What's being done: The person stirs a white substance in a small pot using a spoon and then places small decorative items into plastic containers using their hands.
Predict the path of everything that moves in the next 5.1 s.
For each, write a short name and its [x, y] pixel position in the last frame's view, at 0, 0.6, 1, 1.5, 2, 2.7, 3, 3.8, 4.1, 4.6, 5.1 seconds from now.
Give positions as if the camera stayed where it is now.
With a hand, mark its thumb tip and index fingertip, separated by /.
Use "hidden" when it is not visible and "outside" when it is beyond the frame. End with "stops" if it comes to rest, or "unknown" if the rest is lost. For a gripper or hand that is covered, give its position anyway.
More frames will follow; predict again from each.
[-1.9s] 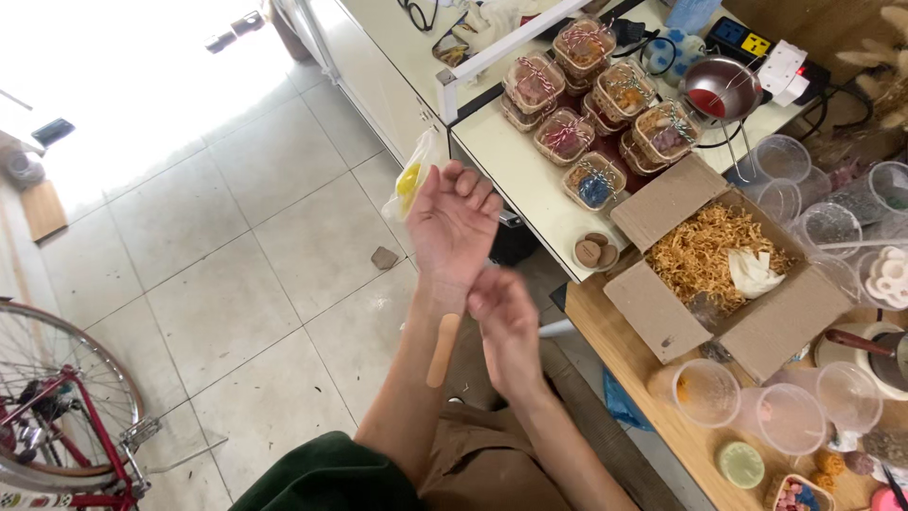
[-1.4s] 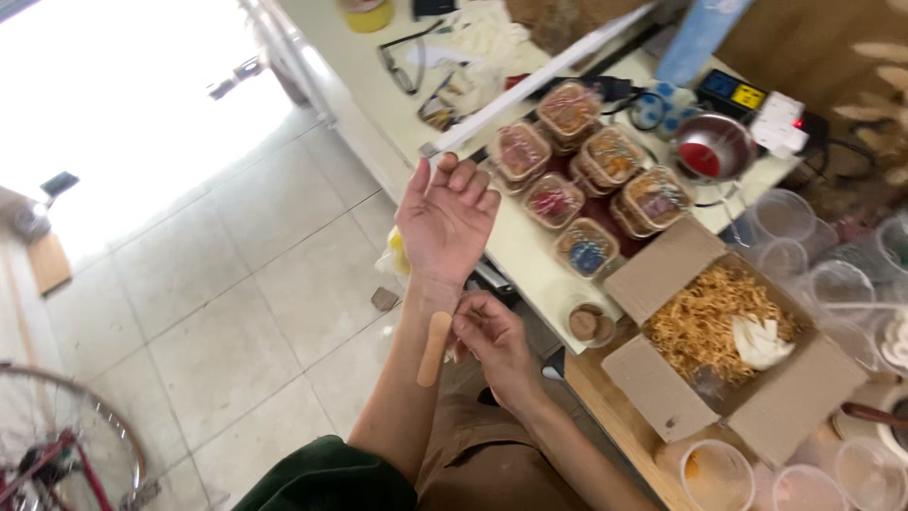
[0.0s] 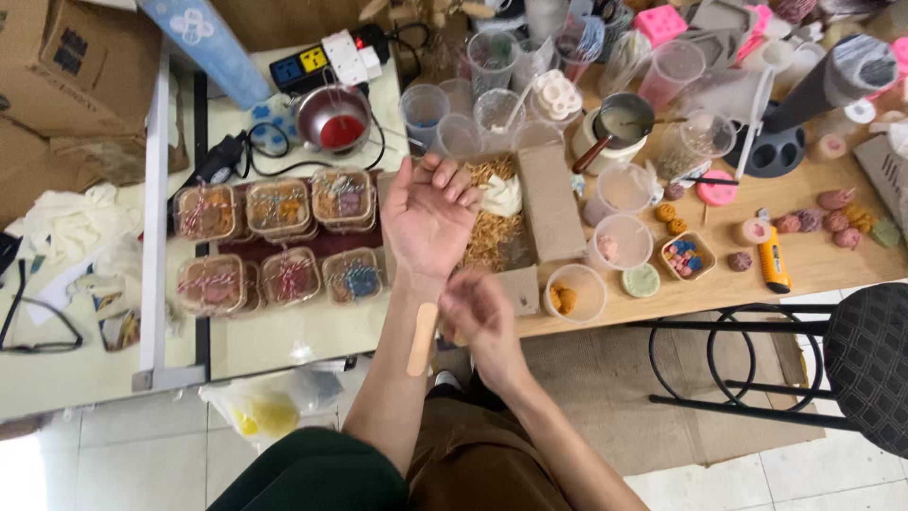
square kraft paper tray: hidden hidden [615, 137] [660, 132] [644, 108] [533, 223] [416, 262] [309, 337] stops
clump of shredded paper: hidden hidden hidden hidden hidden hidden hidden hidden [453, 228] [518, 160] [477, 162]
left hand: [405, 163]/[427, 171] [466, 222]/[494, 247] [555, 332]/[567, 351] [561, 371]/[561, 362] [425, 294]/[427, 282] [306, 233]/[323, 229] [351, 262]/[367, 264] [402, 269]/[411, 271] [457, 251]/[430, 228] [431, 235]/[429, 228] [473, 222]/[454, 206]
right hand: [449, 297]/[457, 277] [584, 247]/[577, 243] [669, 152]/[655, 147] [631, 148]/[658, 146] [644, 102]/[653, 104] [562, 247]/[559, 235] [440, 293]/[437, 288] [469, 249]/[447, 209] [469, 243]/[457, 231] [525, 154]/[516, 136] [489, 148]/[468, 129]

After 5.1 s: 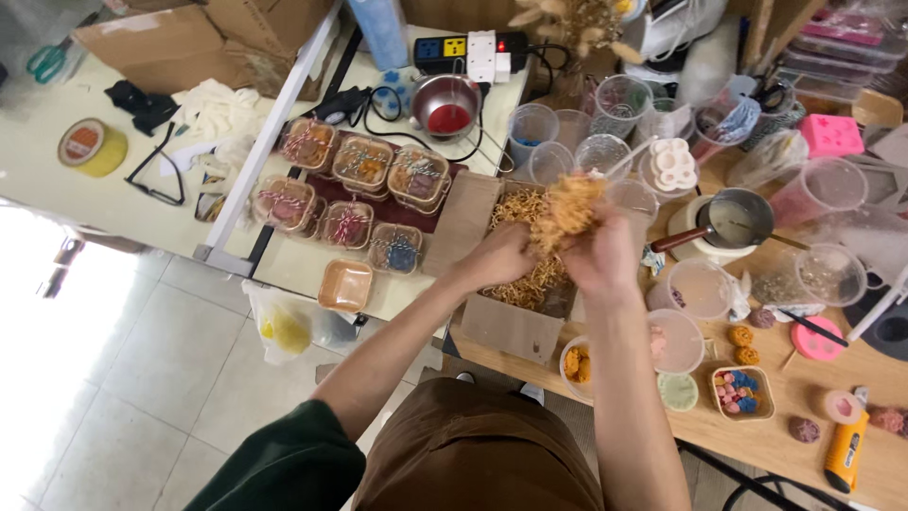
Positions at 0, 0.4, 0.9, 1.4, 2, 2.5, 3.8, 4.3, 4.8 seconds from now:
square kraft paper tray: [345, 285] [345, 285] [345, 285] [345, 285] [345, 285] [345, 285] [327, 279] stops
clump of shredded paper: [570, 207] [608, 203] [478, 231] [490, 274] [474, 295] [368, 299] [331, 277] stops
left hand: [544, 260]/[534, 237] [495, 278]/[518, 223] [448, 216]/[487, 190] [486, 255]/[534, 231] [455, 279]/[486, 264] [348, 293]/[348, 268] [351, 289]/[358, 271] [369, 305]/[363, 255] [368, 319]/[365, 255]
right hand: [588, 199]/[576, 173] [626, 183]/[607, 168] [475, 293]/[470, 236] [506, 266]/[494, 223] [472, 260]/[480, 213] [459, 276]/[457, 255] [398, 286]/[384, 280] [387, 298]/[378, 286] [390, 290]/[387, 286]

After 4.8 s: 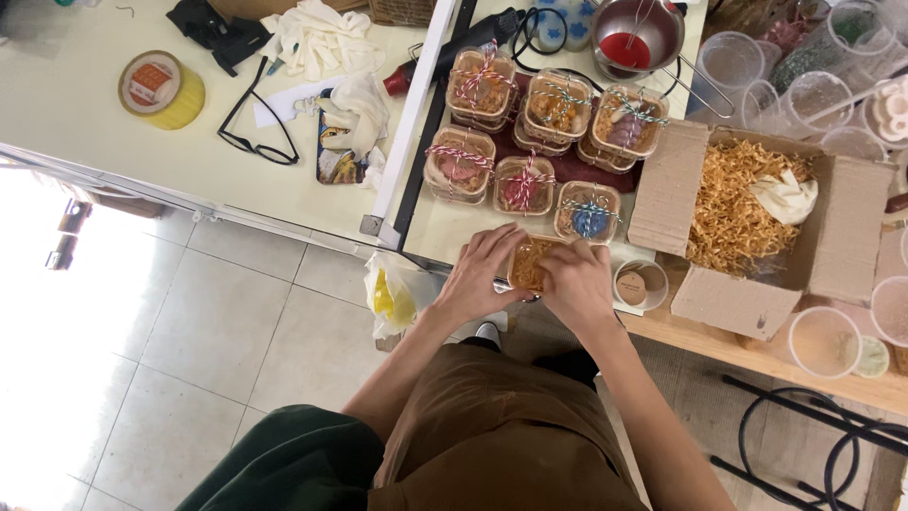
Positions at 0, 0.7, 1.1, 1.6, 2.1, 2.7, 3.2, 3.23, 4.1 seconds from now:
square kraft paper tray: [533, 264] [540, 271] [548, 271] [542, 274] [212, 356] stops
purple flower-shaped candle: hidden hidden hidden hidden hidden [740, 266] [740, 266] [740, 266] [801, 308]
left hand: [531, 300]/[521, 229] [530, 305]/[522, 273] [536, 297]/[525, 269] [524, 257]/[525, 252] [542, 256]/[541, 250] [511, 271]/[513, 263] [461, 284]/[464, 273] [461, 285]/[465, 274] [585, 292]/[586, 285]
right hand: [548, 267]/[540, 262] [556, 292]/[547, 276] [575, 284]/[562, 273] [550, 284]/[543, 273] [588, 292]/[589, 288] [690, 303]/[697, 312] [737, 293]/[753, 257] [734, 297]/[750, 259] [803, 322]/[818, 295]

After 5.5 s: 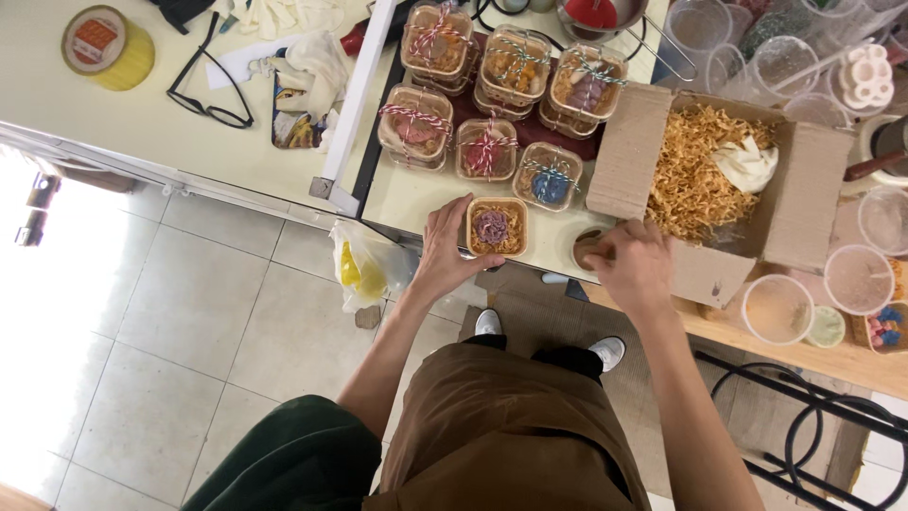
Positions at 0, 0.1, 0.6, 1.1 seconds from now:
round kraft paper tag: [589, 250] [592, 254] [536, 220] [523, 230]
right hand: [590, 261]/[602, 254] [603, 251]/[608, 245] [546, 220]/[547, 218] [530, 225]/[534, 223]

